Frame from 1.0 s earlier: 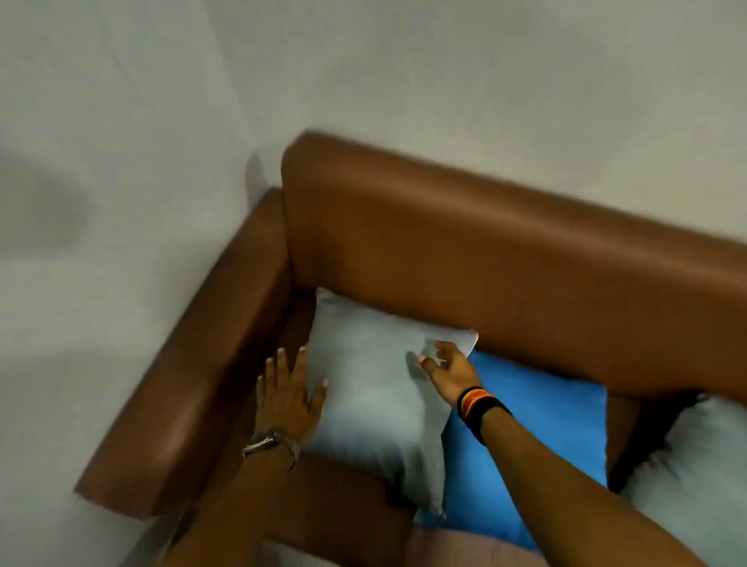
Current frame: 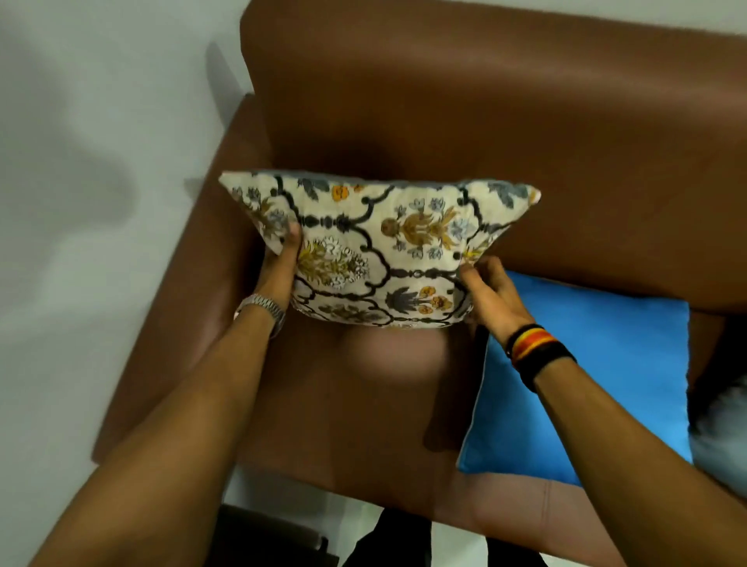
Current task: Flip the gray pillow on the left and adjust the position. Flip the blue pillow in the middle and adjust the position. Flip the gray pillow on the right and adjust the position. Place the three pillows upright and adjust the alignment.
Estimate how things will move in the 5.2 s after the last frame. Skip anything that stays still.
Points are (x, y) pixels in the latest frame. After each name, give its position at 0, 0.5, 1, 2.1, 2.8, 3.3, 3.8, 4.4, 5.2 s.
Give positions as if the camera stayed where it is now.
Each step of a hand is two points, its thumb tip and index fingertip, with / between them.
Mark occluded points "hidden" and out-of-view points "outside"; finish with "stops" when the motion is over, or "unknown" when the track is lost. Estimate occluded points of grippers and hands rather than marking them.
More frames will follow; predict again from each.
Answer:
blue pillow with patterned face: (589, 380) (589, 380) (643, 392) (639, 275) (639, 275) (639, 275) (639, 275) (639, 275) (671, 247)
gray pillow with cream floral face: (724, 442) (724, 442) (724, 442) outside outside outside outside outside outside
left hand: (296, 217)/(289, 221) (462, 348)/(432, 328) (496, 364)/(480, 365) outside/(733, 384) unknown
right hand: (457, 266)/(461, 273) (602, 368)/(614, 367) outside outside unknown

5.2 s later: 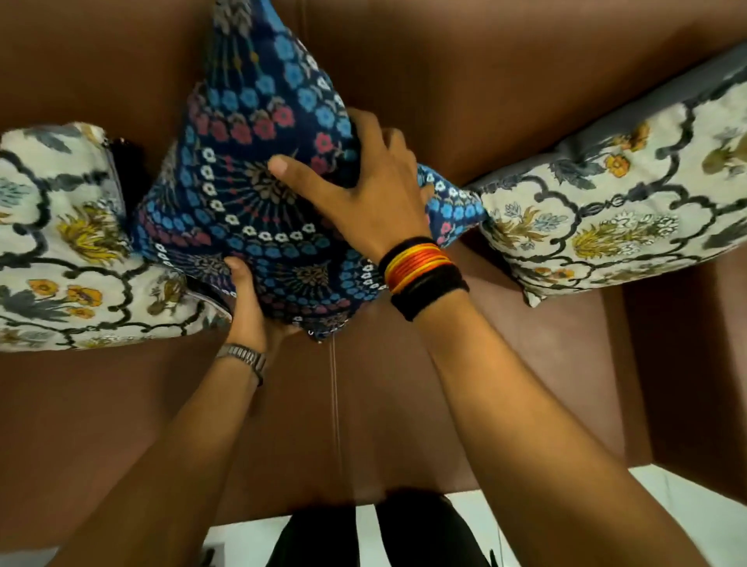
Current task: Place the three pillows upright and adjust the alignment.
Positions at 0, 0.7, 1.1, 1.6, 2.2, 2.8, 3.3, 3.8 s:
gray pillow with cream floral face: (72, 251) (72, 251) outside outside outside outside stops
blue pillow with patterned face: (274, 199) (312, 200) (246, 198) (246, 198) (246, 198) (351, 193) (336, 191) (345, 190)
gray pillow with cream floral face: (630, 199) (630, 199) (630, 199) (630, 199) (630, 199) (630, 199) (630, 199) (644, 175)
left hand: (236, 248)/(281, 254) (244, 283)/(245, 284) outside outside outside (184, 193)/(226, 203) (143, 219)/(194, 214) (533, 284)/(492, 278)
right hand: (270, 160)/(331, 116) (396, 259)/(454, 212) (106, 306)/(169, 277) outside outside (320, 152)/(427, 103) (327, 154)/(415, 96) (722, 155)/outside

